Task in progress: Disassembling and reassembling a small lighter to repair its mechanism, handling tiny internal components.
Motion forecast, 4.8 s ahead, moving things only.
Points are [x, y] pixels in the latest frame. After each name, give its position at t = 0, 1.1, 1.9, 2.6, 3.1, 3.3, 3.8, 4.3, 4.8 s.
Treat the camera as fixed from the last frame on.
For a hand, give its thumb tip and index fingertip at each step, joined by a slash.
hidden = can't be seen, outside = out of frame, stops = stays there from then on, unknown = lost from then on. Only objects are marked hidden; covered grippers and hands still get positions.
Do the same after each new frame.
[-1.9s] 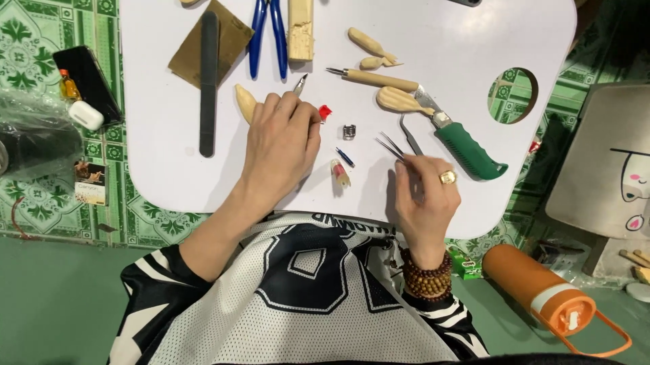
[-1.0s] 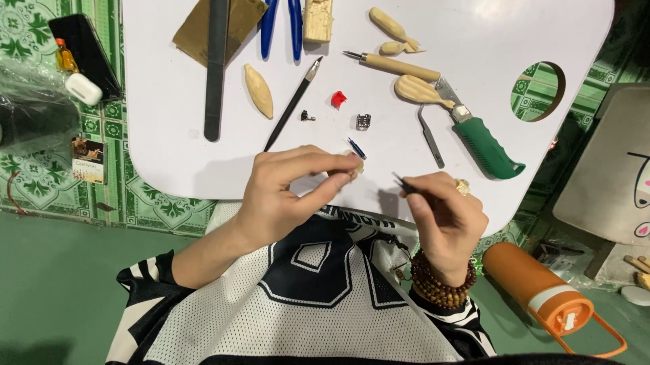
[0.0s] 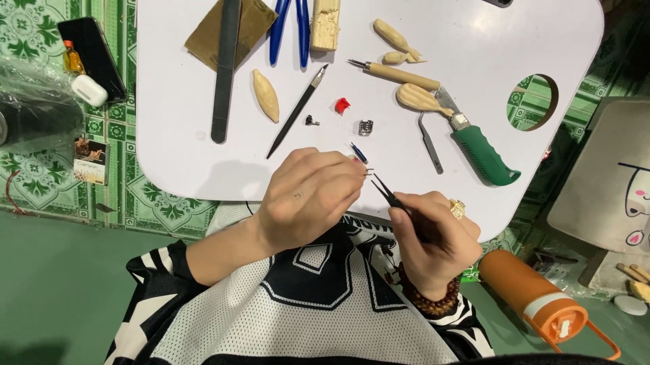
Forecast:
small red and clear lighter body: [355, 161] [355, 161] [356, 177] [359, 181] [369, 186] [371, 185] [323, 157] [328, 163] [318, 171]
straight black tweezers: [397, 204] [397, 200] [391, 199] [398, 204] [403, 206] [405, 207] [401, 161] [378, 166] [396, 159]
tiny metal clip: [369, 171] [379, 177] [364, 183] [367, 187] [371, 193] [374, 192] [382, 143] [368, 135] [368, 135]
left hand: [364, 172]/[365, 180] [370, 184]/[372, 187] [360, 181]/[363, 163] [360, 177]/[366, 165] [368, 183]/[377, 169] [370, 185]/[378, 170] [322, 164]/[333, 145] [328, 164]/[340, 151] [340, 181]/[336, 156]
right hand: [387, 204]/[394, 194] [398, 202]/[398, 197] [391, 198]/[387, 196] [395, 201]/[388, 196] [402, 204]/[397, 201] [404, 201]/[398, 200] [405, 163]/[403, 164] [356, 167]/[367, 157] [361, 161]/[366, 160]

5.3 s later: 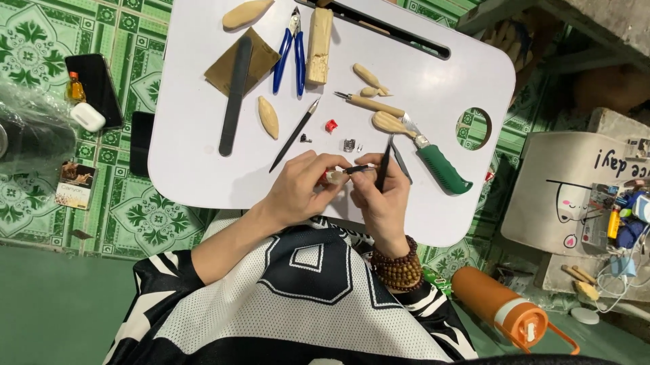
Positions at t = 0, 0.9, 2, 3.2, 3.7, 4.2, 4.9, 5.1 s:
small red and clear lighter body: [331, 177] [337, 189] [327, 168] [344, 181] [346, 187] stops
straight black tweezers: [384, 165] [381, 215] [387, 165] [376, 204] [375, 202] [378, 205] stops
thin blue lighter component: [355, 169] [346, 196] hidden hidden hidden hidden hidden hidden
tiny metal clip: [360, 148] [360, 148] [360, 148] [352, 192] [353, 194] [354, 197] stops
left hand: [343, 178]/[347, 165] [355, 201]/[356, 180] [332, 167]/[341, 156] [342, 183]/[360, 159] [345, 189]/[364, 167] [350, 192]/[369, 172] stops
right hand: [354, 171]/[358, 162] [351, 200]/[350, 193] [385, 163]/[383, 164] [379, 205]/[377, 200] [382, 202]/[379, 199] [391, 206]/[382, 202] [388, 210]/[378, 203] [385, 212]/[378, 203]

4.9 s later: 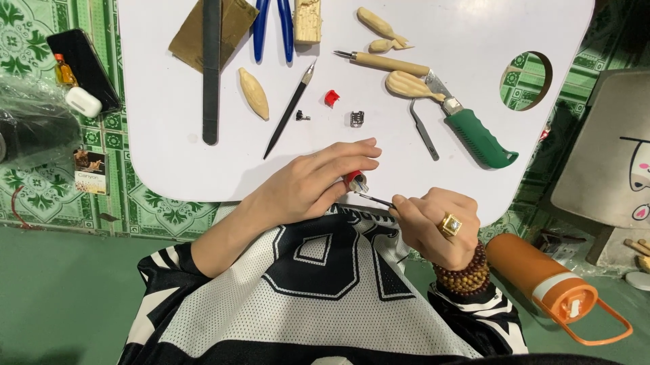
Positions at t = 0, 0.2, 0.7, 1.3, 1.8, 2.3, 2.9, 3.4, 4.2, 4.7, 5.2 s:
small red and clear lighter body: [355, 181] [356, 183] [357, 181] [356, 182] [354, 182] [352, 181] [356, 173] [355, 172] [332, 152] [323, 145] [323, 148]
straight black tweezers: [386, 203] [385, 201] [382, 201] [378, 198] [368, 194] [381, 205] [392, 203] [389, 200] [397, 122] [394, 113] [394, 113]
left hand: [357, 181]/[376, 162] [359, 184]/[376, 164] [355, 179]/[375, 163] [343, 185]/[376, 164] [342, 184]/[371, 166] [340, 187]/[371, 166] [353, 180]/[368, 161] [360, 181]/[367, 158] [327, 153]/[340, 132] [319, 148]/[332, 132] [324, 153]/[335, 139]
right hand: [402, 204]/[389, 196] [399, 205]/[390, 195] [415, 201]/[402, 205] [410, 207]/[400, 200] [414, 213]/[395, 199] [422, 219]/[409, 206] [406, 214]/[407, 206] [398, 206]/[398, 200] [391, 116]/[399, 119] [350, 127]/[366, 106] [349, 130]/[360, 122]

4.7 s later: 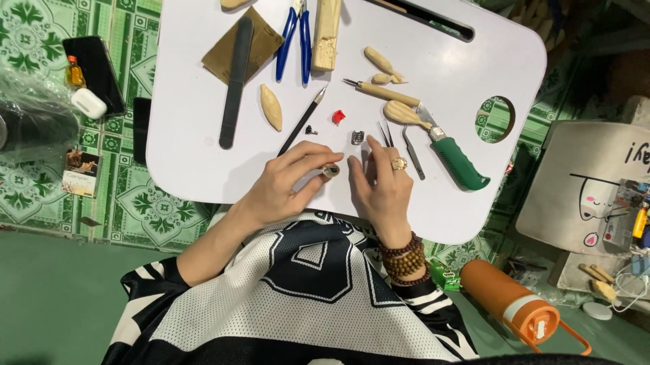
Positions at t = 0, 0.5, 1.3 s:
small red and clear lighter body: [330, 170] [329, 173] [328, 185]
metal lighter hood: [357, 137] [356, 154] hidden
left hand: [326, 173]/[339, 159] [329, 177]/[341, 165] [329, 190]/[342, 182]
right hand: [352, 155]/[367, 137] [350, 158]/[360, 151] [337, 157]/[334, 142]

